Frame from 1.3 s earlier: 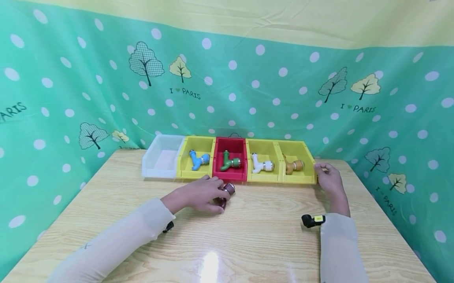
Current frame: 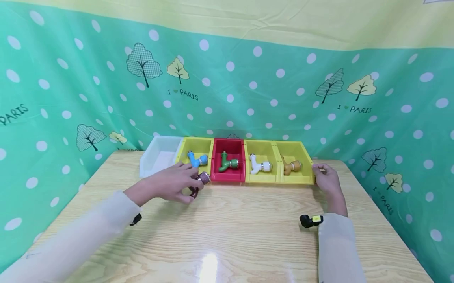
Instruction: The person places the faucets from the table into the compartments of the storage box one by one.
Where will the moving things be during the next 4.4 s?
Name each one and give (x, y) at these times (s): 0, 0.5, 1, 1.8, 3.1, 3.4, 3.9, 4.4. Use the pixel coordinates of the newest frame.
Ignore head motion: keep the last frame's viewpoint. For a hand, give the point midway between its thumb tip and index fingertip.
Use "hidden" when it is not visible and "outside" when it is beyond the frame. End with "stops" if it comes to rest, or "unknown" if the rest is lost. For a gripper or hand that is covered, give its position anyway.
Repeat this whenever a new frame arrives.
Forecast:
dark maroon faucet: (199, 182) (178, 168) (164, 159) (165, 157) (167, 162) (166, 162) (166, 162) hidden
left hand: (193, 197) (171, 183) (155, 172) (160, 168) stops

